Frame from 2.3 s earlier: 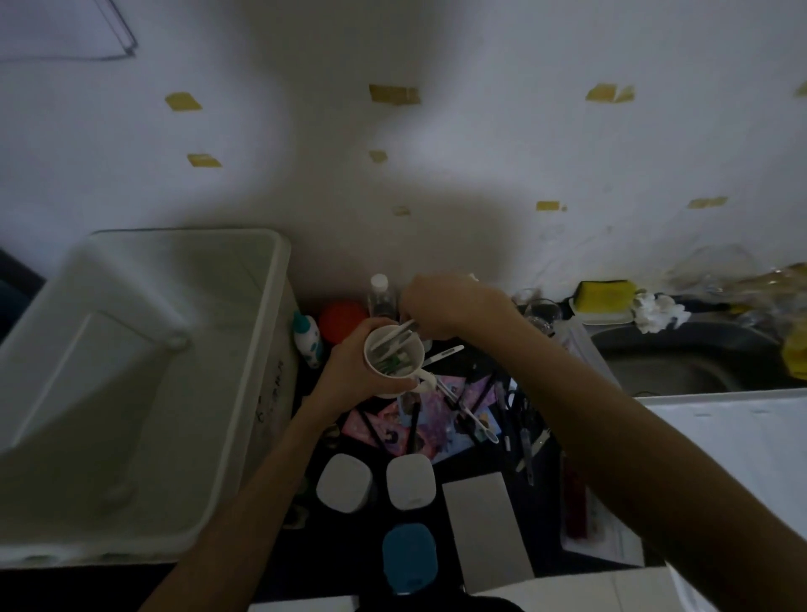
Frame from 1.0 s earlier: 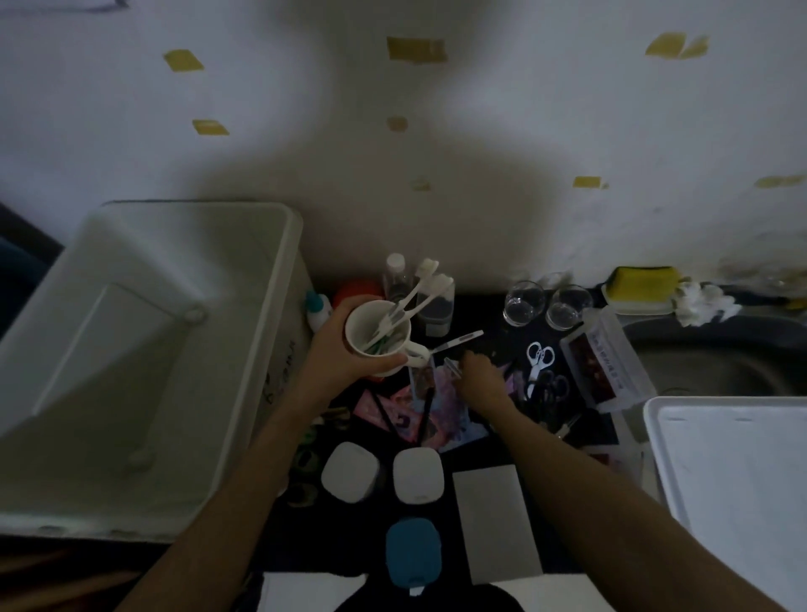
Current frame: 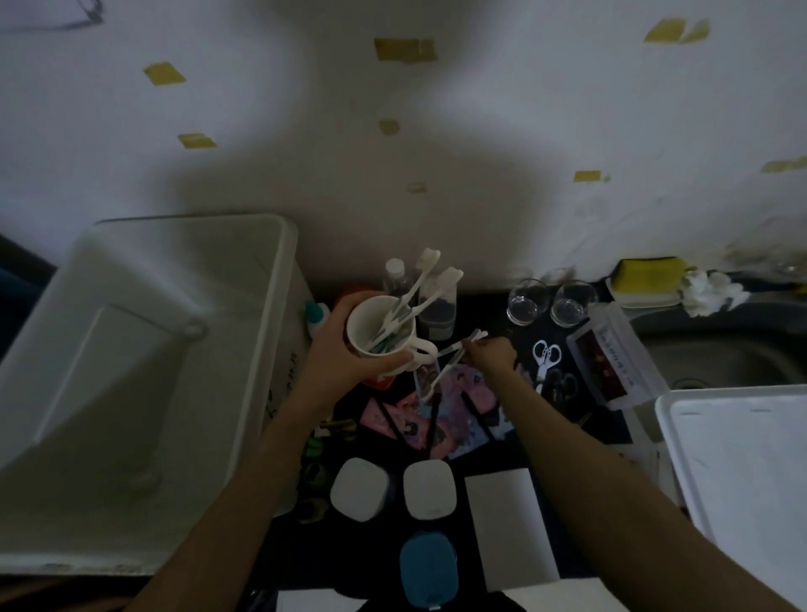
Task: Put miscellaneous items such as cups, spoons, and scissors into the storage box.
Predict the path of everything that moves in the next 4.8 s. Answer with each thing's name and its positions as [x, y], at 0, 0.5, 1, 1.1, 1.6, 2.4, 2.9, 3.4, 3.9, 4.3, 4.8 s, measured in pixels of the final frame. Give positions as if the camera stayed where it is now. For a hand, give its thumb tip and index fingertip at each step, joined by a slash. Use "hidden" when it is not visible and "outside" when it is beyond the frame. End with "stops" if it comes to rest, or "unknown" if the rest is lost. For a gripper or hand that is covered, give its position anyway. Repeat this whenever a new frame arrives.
white mug: [383, 331] [372, 325] [374, 325] [376, 328] [387, 343] [388, 343] [401, 329] [450, 314] [487, 298] [485, 313] [485, 313]
white toothbrushes: [451, 362] [433, 362] [468, 336] [478, 322] [392, 322] [386, 308] [420, 287] [471, 270] [514, 263] [506, 285] [505, 290]
left hand: [409, 355]/[386, 298] [397, 346]/[375, 292] [402, 350]/[380, 293] [405, 352]/[382, 296] [415, 364]/[389, 307] [416, 369]/[389, 309] [433, 353]/[406, 299] [478, 343]/[457, 283] [481, 327]/[457, 294] [460, 361]/[450, 353] [444, 377]/[434, 369]
right hand: [464, 339]/[473, 351] [457, 336]/[469, 342] [474, 317]/[476, 328] [488, 293]/[485, 307] [390, 319]/[390, 304] [378, 313]/[379, 292] [442, 221]/[429, 239] [493, 323]/[482, 338] [508, 310]/[498, 335] [500, 326]/[490, 348] [498, 329]/[490, 346]

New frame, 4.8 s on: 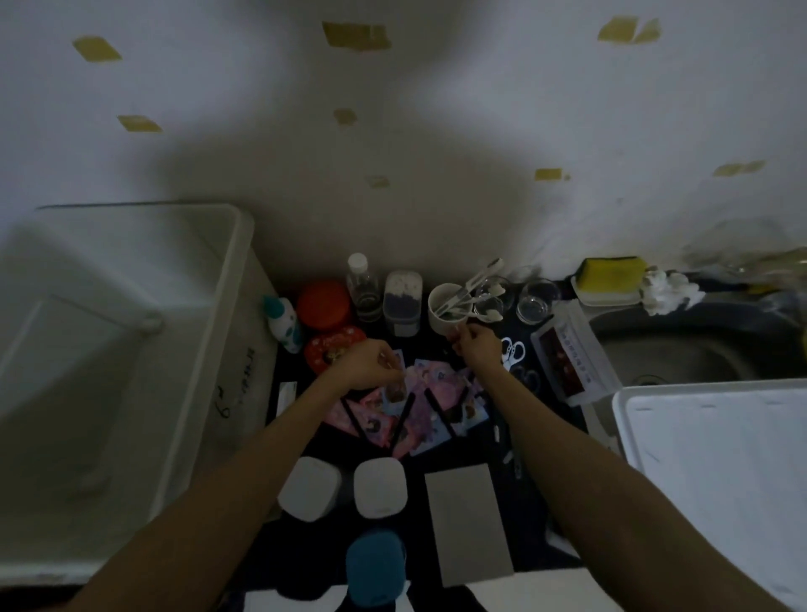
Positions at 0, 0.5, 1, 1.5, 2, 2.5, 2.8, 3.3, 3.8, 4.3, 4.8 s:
bunch of black pens: [402, 420] [403, 417] [415, 389] [382, 401] [366, 407] [409, 355] [411, 358] [415, 363] [391, 372] [412, 380] [439, 359]
left hand: [404, 374]/[395, 366] [404, 418]/[384, 410] [419, 403]/[410, 396] [387, 429]/[382, 418] [387, 424]/[379, 422] [435, 336]/[440, 343] [423, 338]/[430, 354] [418, 331]/[428, 344] [402, 342]/[402, 362] [424, 331]/[428, 350] [458, 336]/[453, 349]
right hand: [462, 325]/[454, 343] [440, 416]/[452, 396] [449, 399]/[465, 398] [466, 385]/[480, 368] [459, 397]/[467, 401] [431, 375]/[446, 385] [430, 367]/[444, 373] [481, 360]/[478, 363] [492, 421]/[497, 417] [419, 376]/[429, 371] [493, 358]/[442, 357]

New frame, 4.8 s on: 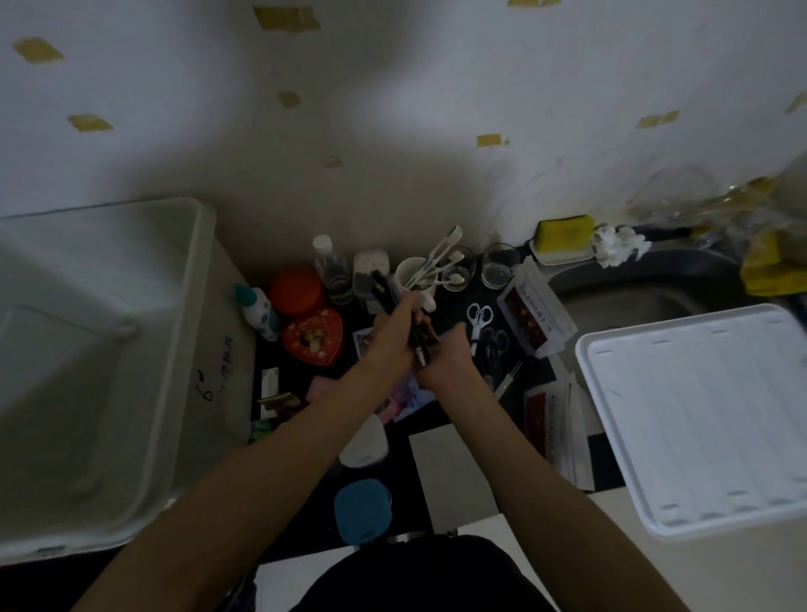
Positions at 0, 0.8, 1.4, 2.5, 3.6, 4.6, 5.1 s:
bunch of black pens: [406, 322] [482, 369] [486, 446] [484, 439] [492, 462] stops
black-handled scissors: hidden hidden [490, 386] [490, 386] [479, 354] [424, 363] [437, 363]
large black-handled scissors: [507, 381] [507, 381] [507, 381] [507, 381] [507, 381] [504, 380] [500, 330]
left hand: [421, 297]/[418, 310] [494, 353]/[494, 365] [447, 437]/[457, 428] [459, 437]/[455, 422] [457, 357]/[459, 347] [438, 355]/[438, 348] [443, 354]/[451, 360]
right hand: [457, 315]/[411, 323] [497, 370]/[471, 383] [506, 449]/[500, 464] [489, 452]/[499, 436] [498, 335]/[497, 337] [495, 376]/[533, 344] [513, 331]/[515, 323]

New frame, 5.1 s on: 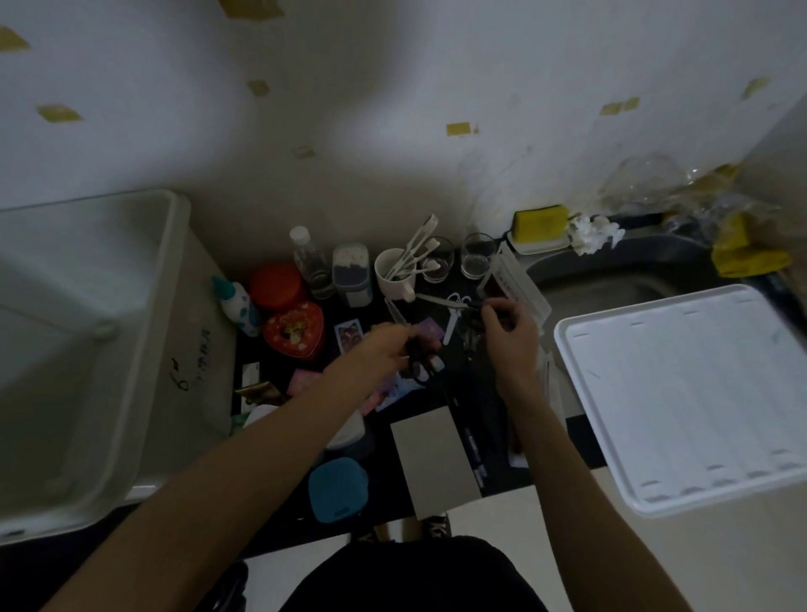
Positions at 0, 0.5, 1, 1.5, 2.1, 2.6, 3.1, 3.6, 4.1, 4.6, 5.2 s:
black-handled scissors: [414, 346] [406, 351] [378, 348] [376, 341] [372, 341] [380, 347] [379, 371] [372, 372] [378, 370] [379, 353] [391, 347]
large black-handled scissors: [473, 309] [411, 336] [388, 340] [385, 332] [383, 329] [389, 341] [392, 357] [383, 359] [389, 359] [393, 347] [402, 341]
white-handled scissors: [454, 312] [454, 312] [454, 312] [454, 308] [451, 306] [417, 309] [398, 377] [401, 360] [410, 356] [404, 334] [427, 291]
left hand: [420, 337]/[427, 342] [403, 309]/[418, 320] [379, 309]/[394, 318] [368, 307]/[388, 313] [372, 303]/[384, 315] [380, 298]/[408, 313] [389, 310]/[417, 335] [405, 357]/[411, 333] [413, 345]/[416, 324] [406, 323]/[410, 302] [422, 296]/[423, 282]
right hand: [485, 310]/[488, 303] [437, 338]/[431, 332] [462, 359]/[491, 340] [446, 330]/[452, 330] [441, 328]/[455, 328] [435, 330]/[436, 334] [421, 342]/[411, 331] [432, 311]/[417, 307] [417, 304]/[412, 295] [419, 291]/[422, 302] [437, 266]/[424, 269]

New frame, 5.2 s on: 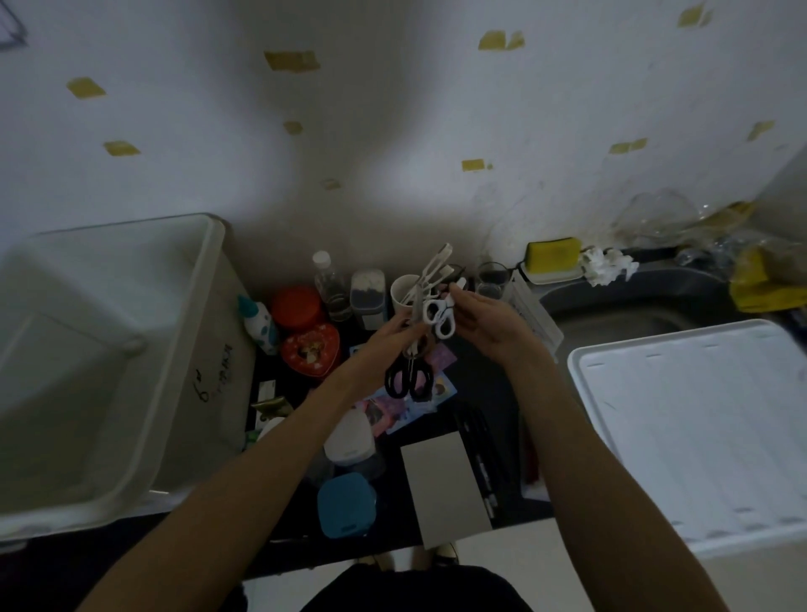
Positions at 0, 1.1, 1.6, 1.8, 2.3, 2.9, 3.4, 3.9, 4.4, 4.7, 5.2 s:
black-handled scissors: [403, 366] [424, 373] [455, 367] [468, 372] [485, 359] [487, 361] [478, 370] stops
large black-handled scissors: [415, 361] [435, 369] [462, 367] [473, 370] [491, 357] stops
white-handled scissors: [440, 313] [429, 352] [457, 358] [469, 363] [487, 356] [488, 358] [481, 359] [465, 358] stops
acrylic sign stand with dark picture: [532, 312] [532, 312] [532, 312] [532, 312] [532, 312] [532, 312] [532, 312] [550, 336] [560, 350] [527, 417] [542, 438]
acrylic sign stand with red label: [533, 461] [533, 461] [533, 461] [533, 461] [533, 461] [533, 461] [549, 447] [558, 417] [591, 428] [582, 427] [586, 438]
left hand: [435, 317]/[437, 304] [426, 303]/[447, 317] [461, 321]/[466, 340] [477, 332]/[476, 346] [491, 333]/[474, 332] [483, 339]/[472, 350] [484, 348]/[470, 328] [547, 323]/[550, 330] [588, 302]/[580, 304] [553, 363]/[550, 354] [558, 393]/[552, 395]
right hand: [451, 289]/[438, 292] [434, 318]/[440, 312] [468, 356]/[463, 366] [482, 361]/[474, 368] [498, 354]/[498, 347] [502, 348]/[505, 341] [564, 425]/[582, 426] [576, 390]/[586, 389] [621, 392]/[629, 398] [600, 393]/[612, 394] [587, 404]/[596, 404]

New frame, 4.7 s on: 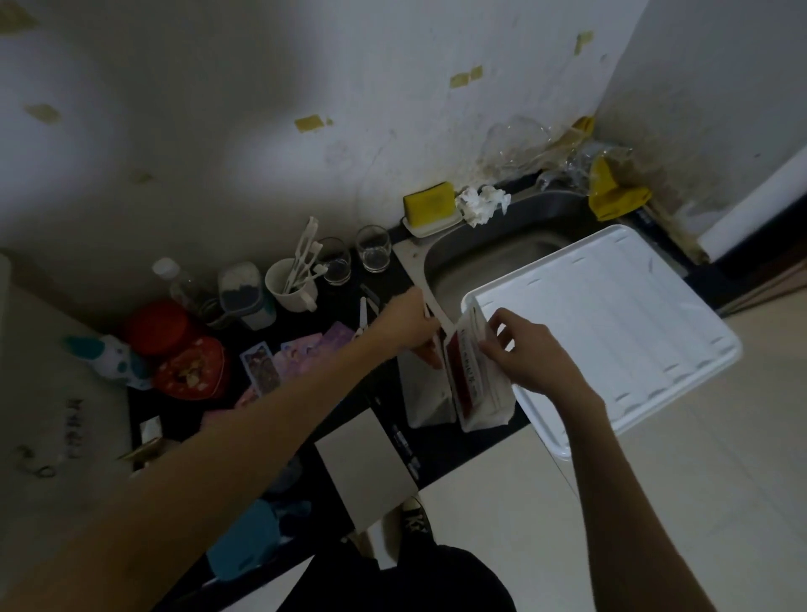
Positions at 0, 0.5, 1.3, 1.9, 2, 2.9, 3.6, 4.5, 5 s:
acrylic sign stand with dark picture: [426, 376] [445, 391] [440, 380] stops
blue-bordered picture card: [261, 370] [261, 370] [261, 370] [261, 370] [255, 362] [279, 338] [146, 373] [159, 342] [155, 309]
pink picture card: [222, 421] [222, 421] [222, 421] [222, 421] [222, 421] [230, 399] [135, 393] [159, 351] [151, 313]
pink-bordered picture card: hidden [280, 418] [280, 418] [280, 418] [280, 418] [280, 418] [265, 406] [214, 338] [186, 310]
left hand: [434, 319]/[430, 310] [445, 346]/[440, 350] [289, 337]/[285, 337] [239, 422]/[247, 395] [242, 415]/[251, 389] [248, 395]/[242, 386] [148, 354]/[158, 351] [186, 322]/[199, 315] [166, 288]/[171, 286]
right hand: [478, 337]/[489, 335] [472, 350]/[480, 347] [359, 335]/[366, 320] [263, 381]/[276, 354] [264, 381]/[274, 353] [289, 349]/[299, 353] [267, 408]/[292, 356] [211, 351]/[237, 342] [253, 295]/[238, 315]

